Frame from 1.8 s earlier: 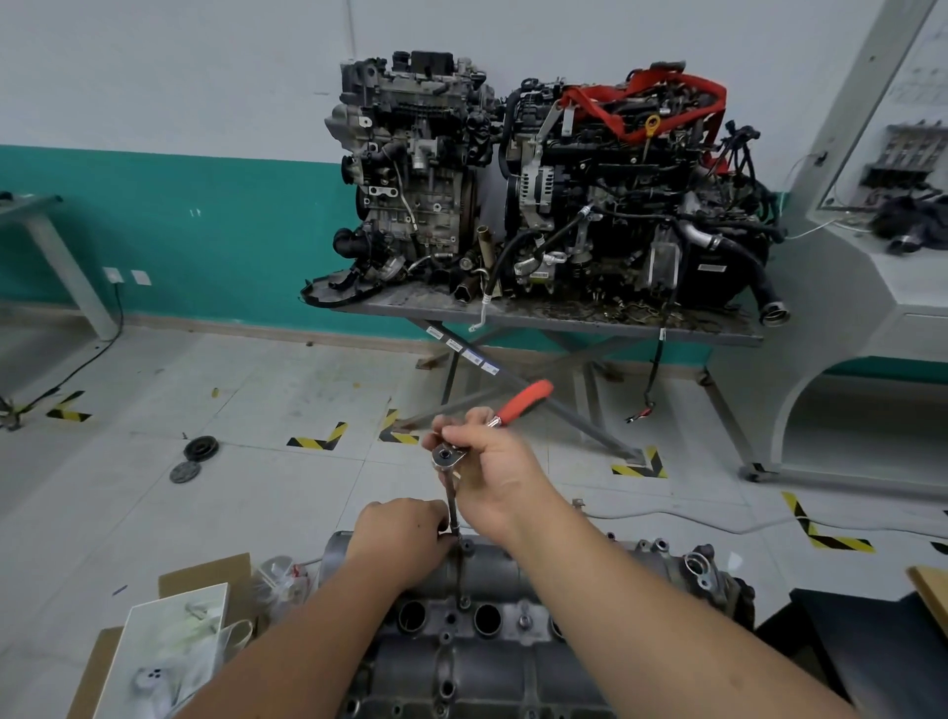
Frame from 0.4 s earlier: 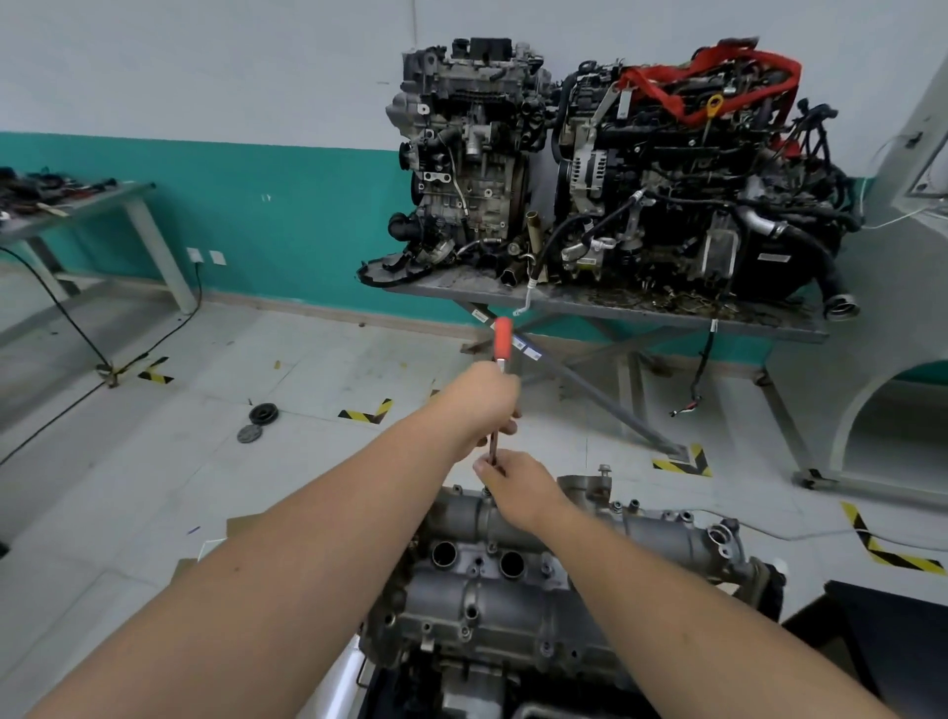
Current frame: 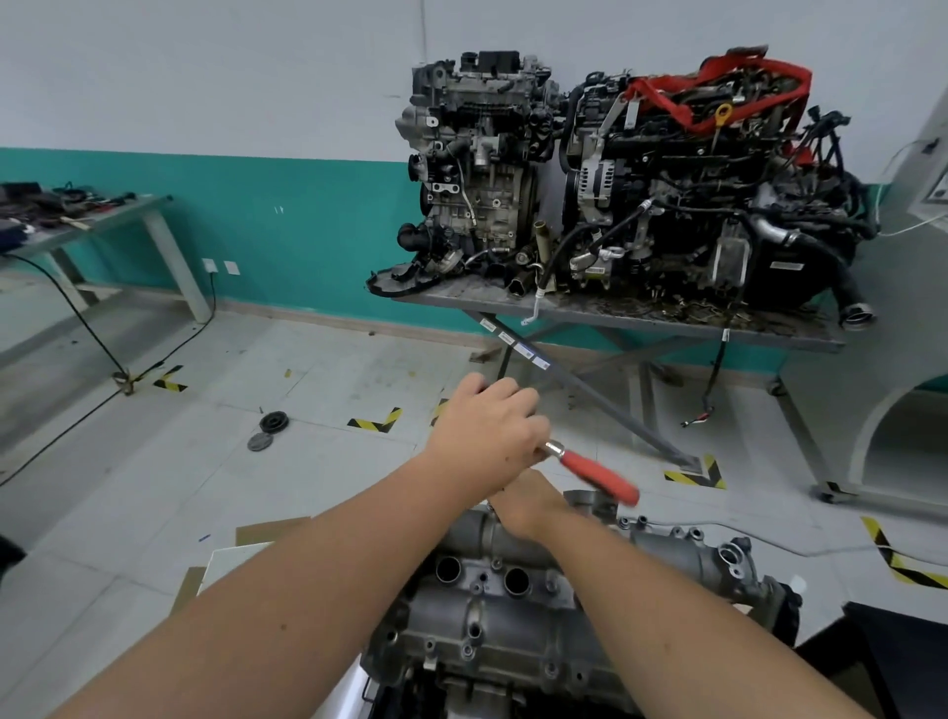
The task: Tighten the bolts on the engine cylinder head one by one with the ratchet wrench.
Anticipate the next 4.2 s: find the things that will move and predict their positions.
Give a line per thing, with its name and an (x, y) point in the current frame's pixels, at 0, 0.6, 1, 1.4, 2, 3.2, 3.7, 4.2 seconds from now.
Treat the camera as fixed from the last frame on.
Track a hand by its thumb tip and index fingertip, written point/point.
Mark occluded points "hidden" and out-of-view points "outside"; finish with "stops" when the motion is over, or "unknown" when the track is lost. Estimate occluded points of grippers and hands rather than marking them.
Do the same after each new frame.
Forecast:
red-handled ratchet wrench with extension bar: (555, 449) (463, 431) (453, 434) (470, 388) (556, 447) (477, 386) (545, 475) (448, 408)
left hand: (546, 440)/(515, 440) (495, 401)/(517, 394) (508, 415)/(511, 402) (491, 386)/(512, 413) (553, 443)/(514, 441) (492, 397)/(504, 411) (570, 455)/(517, 460) (475, 389)/(513, 412)

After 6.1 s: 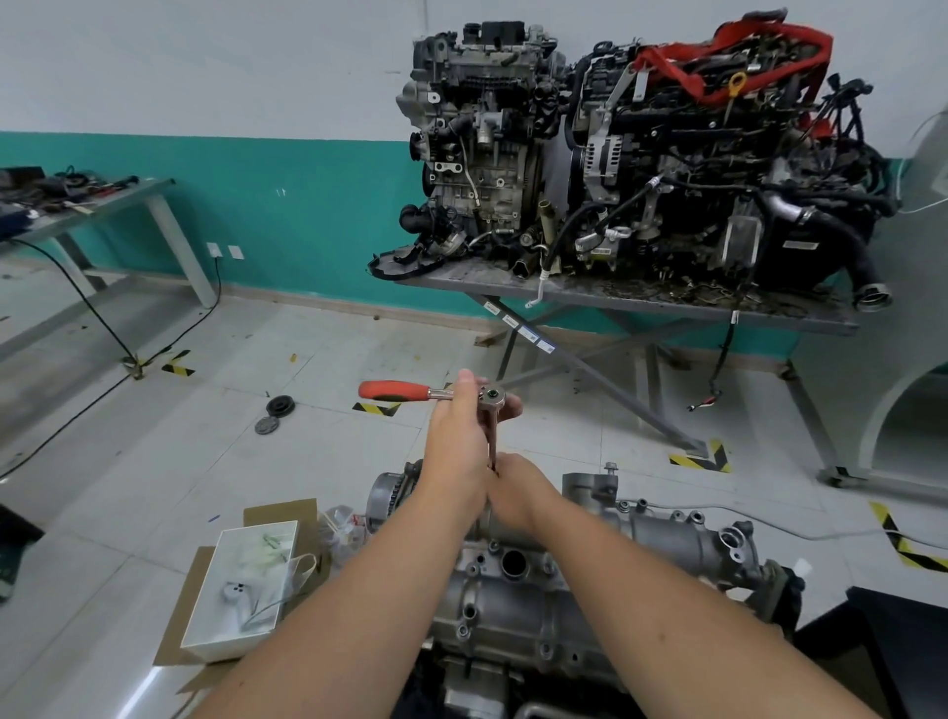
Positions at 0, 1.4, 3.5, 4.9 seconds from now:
red-handled ratchet wrench with extension bar: (438, 394) (462, 422) (441, 406) (508, 369)
left hand: (464, 371)/(499, 385) (480, 379)/(487, 357) (469, 379)/(513, 384) (498, 372)/(520, 383)

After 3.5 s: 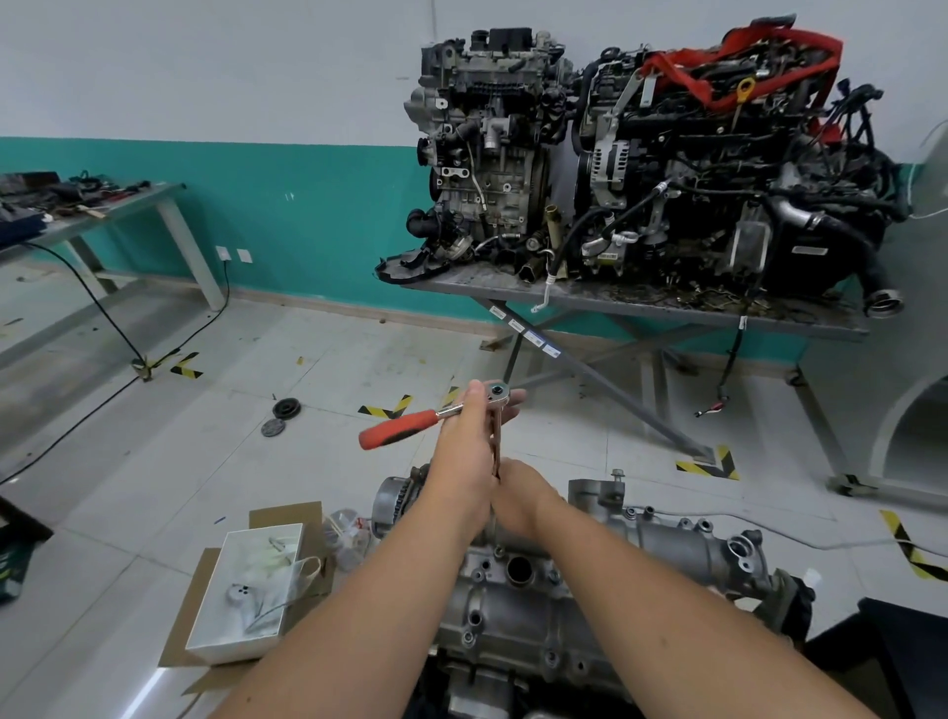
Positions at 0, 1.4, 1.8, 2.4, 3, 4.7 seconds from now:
red-handled ratchet wrench with extension bar: (447, 411) (515, 374) (546, 441) (442, 417) (485, 369) (447, 419)
left hand: (475, 385)/(519, 390) (504, 377)/(526, 389) (556, 434)/(512, 432) (466, 379)/(509, 382) (493, 375)/(508, 383) (471, 382)/(517, 386)

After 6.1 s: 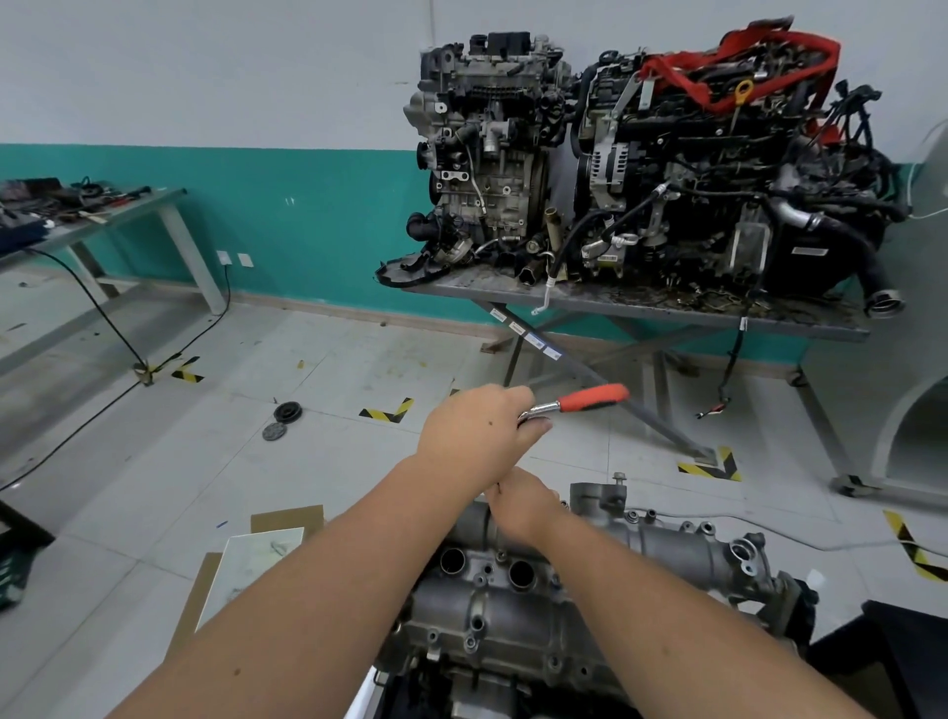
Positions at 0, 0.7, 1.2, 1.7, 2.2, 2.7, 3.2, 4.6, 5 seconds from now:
red-handled ratchet wrench with extension bar: (547, 409) (528, 432) (443, 405) (457, 395) (504, 373) (547, 448) (479, 432) (549, 425) (532, 448)
left hand: (545, 411)/(513, 418) (556, 419)/(515, 393) (465, 378)/(498, 379) (484, 398)/(504, 397) (505, 382)/(518, 396) (561, 438)/(512, 437) (516, 398)/(525, 377) (543, 421)/(512, 424) (540, 447)/(513, 408)

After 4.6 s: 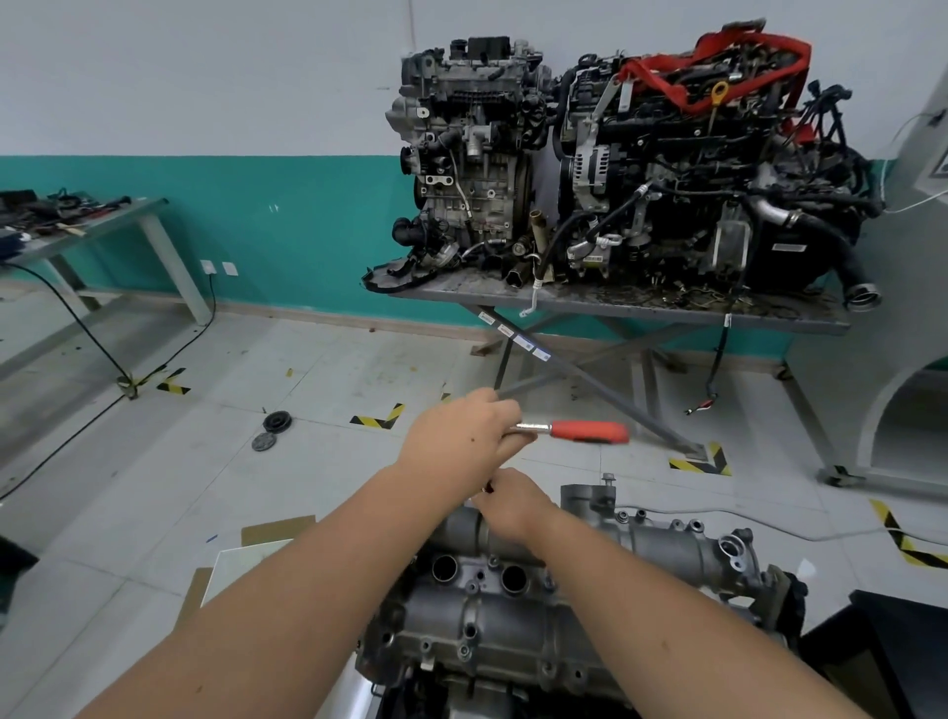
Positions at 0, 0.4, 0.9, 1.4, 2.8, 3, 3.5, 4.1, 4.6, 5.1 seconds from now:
red-handled ratchet wrench with extension bar: (536, 428) (519, 453) (499, 456) (438, 406) (487, 459) (469, 454) (451, 442) (483, 374) (530, 414) (471, 448)
left hand: (530, 424)/(499, 429) (527, 451)/(500, 412) (490, 447)/(499, 426) (490, 481)/(473, 487) (476, 498)/(470, 500) (489, 485)/(486, 482) (495, 477)/(480, 485) (493, 481)/(476, 478) (493, 477)/(473, 491) (491, 482)/(483, 474)
right hand: (479, 493)/(478, 505) (497, 473)/(492, 389) (488, 436)/(434, 425) (449, 414)/(471, 429) (458, 411)/(463, 414) (456, 413)/(463, 417) (436, 450)/(459, 444) (451, 390)/(446, 399) (490, 374)/(479, 359) (477, 415)/(453, 406)

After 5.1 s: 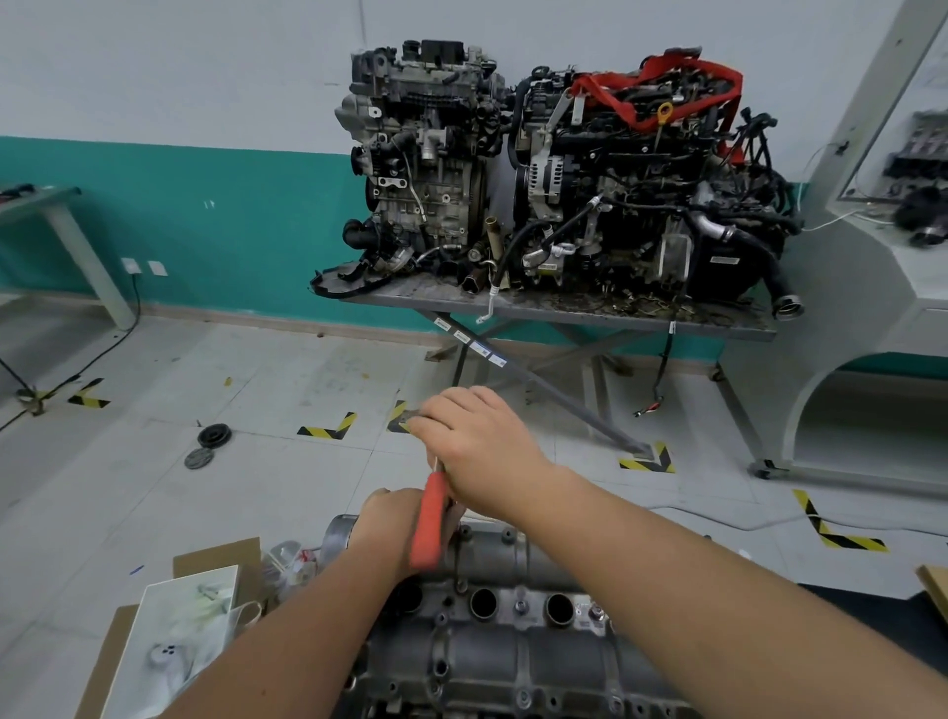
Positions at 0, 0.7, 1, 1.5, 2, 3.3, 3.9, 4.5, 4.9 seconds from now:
red-handled ratchet wrench with extension bar: (437, 468) (490, 397) (491, 426) (425, 451) (435, 441) (574, 513) (566, 515) (562, 515) (548, 506)
left hand: (457, 503)/(447, 493) (461, 500)/(440, 508) (458, 498)/(438, 513) (461, 498)/(443, 513) (459, 493)/(439, 510) (531, 572)/(506, 592) (529, 572)/(512, 604) stops
right hand: (445, 436)/(419, 426) (439, 401)/(428, 399) (455, 390)/(442, 374) (424, 429)/(431, 426) (410, 415)/(420, 419) (545, 486)/(518, 482) (539, 505)/(522, 488) (536, 509)/(514, 486) (534, 494)/(495, 467)

